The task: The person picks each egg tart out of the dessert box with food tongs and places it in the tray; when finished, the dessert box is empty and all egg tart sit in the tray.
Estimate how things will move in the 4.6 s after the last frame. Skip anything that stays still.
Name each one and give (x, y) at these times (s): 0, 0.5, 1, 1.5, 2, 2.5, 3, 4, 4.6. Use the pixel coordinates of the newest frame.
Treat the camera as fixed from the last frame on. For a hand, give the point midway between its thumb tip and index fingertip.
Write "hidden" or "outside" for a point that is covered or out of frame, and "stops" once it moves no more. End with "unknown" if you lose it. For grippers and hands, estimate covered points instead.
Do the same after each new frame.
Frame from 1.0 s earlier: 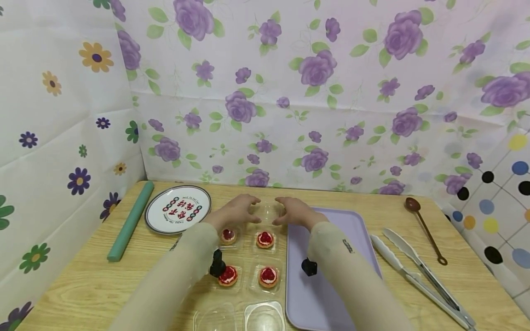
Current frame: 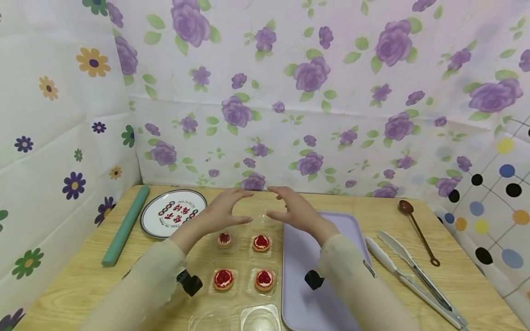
left hand: (251, 204) (241, 213) (225, 227) (214, 231) (213, 237) stops
right hand: (264, 199) (259, 204) (246, 217) (233, 220) (224, 222) (218, 228) (216, 235) stops

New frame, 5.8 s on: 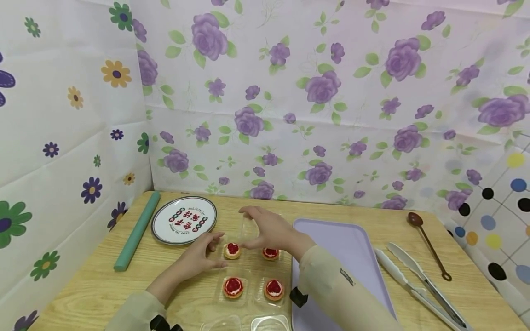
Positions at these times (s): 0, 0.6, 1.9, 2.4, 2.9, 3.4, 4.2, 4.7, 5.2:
left hand: (224, 246) (232, 239) (234, 221) (233, 215) (233, 217) (232, 219) (232, 218) (236, 211) (241, 213)
right hand: (237, 225) (243, 227) (247, 215) (248, 213) (247, 217) (246, 221) (245, 221) (249, 214) (252, 213)

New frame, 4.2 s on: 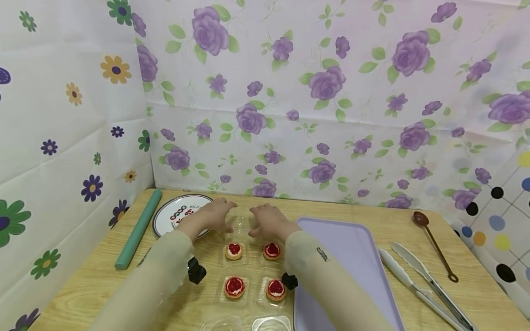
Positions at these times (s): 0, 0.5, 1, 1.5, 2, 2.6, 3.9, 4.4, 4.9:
left hand: (234, 217) (238, 210) (242, 212) (251, 233) (258, 260) (261, 276) (262, 280) stops
right hand: (247, 219) (250, 213) (254, 212) (272, 225) (295, 242) (347, 255) (415, 280) (419, 285) (417, 285)

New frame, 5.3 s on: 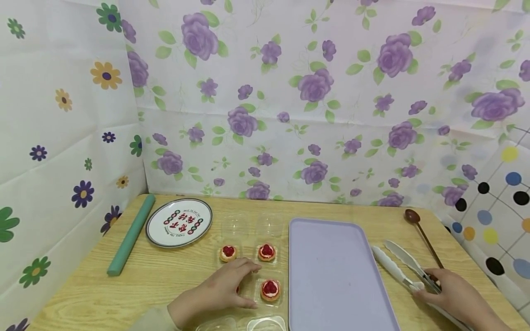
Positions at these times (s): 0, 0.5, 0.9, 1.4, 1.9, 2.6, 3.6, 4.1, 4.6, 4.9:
white-tipped metal food tongs: (424, 287) (426, 275) (420, 269) (397, 279) (367, 291) (332, 294) (324, 290) stops
right hand: (410, 279) (413, 265) (407, 261) (386, 272) (356, 286) (322, 290) (312, 287) stops

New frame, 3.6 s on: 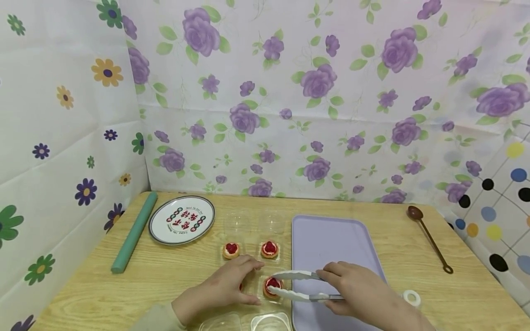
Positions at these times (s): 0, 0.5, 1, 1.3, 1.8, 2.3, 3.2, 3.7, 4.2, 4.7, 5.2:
white-tipped metal food tongs: (328, 288) (328, 286) (331, 284) (329, 287) (322, 288) (319, 286) (331, 280) (357, 277) (381, 281) (401, 295) (405, 299)
egg tart with red topping: (273, 288) (272, 286) (267, 285) (267, 286) (267, 286) (267, 284) (276, 273) (300, 265) (322, 267) (341, 279) (346, 284)
right hand: (315, 284) (316, 282) (319, 280) (318, 283) (313, 283) (309, 284) (321, 277) (345, 273) (371, 281) (391, 293) (395, 296)

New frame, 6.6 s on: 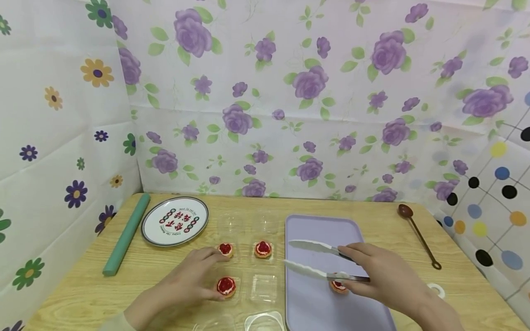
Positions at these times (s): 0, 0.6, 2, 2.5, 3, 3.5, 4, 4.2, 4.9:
white-tipped metal food tongs: (343, 266) (301, 272) (274, 285) (274, 285) (280, 279) (295, 269) (323, 267) (334, 269) (361, 286)
egg tart with red topping: (226, 287) (226, 287) (226, 289) (226, 289) (230, 280) (244, 266) (270, 262) (281, 263) (307, 278)
left hand: (227, 274) (219, 278) stops
right hand: (333, 263) (294, 267) (269, 283) (267, 283) (275, 277) (291, 268) (316, 267) (327, 268) (355, 287)

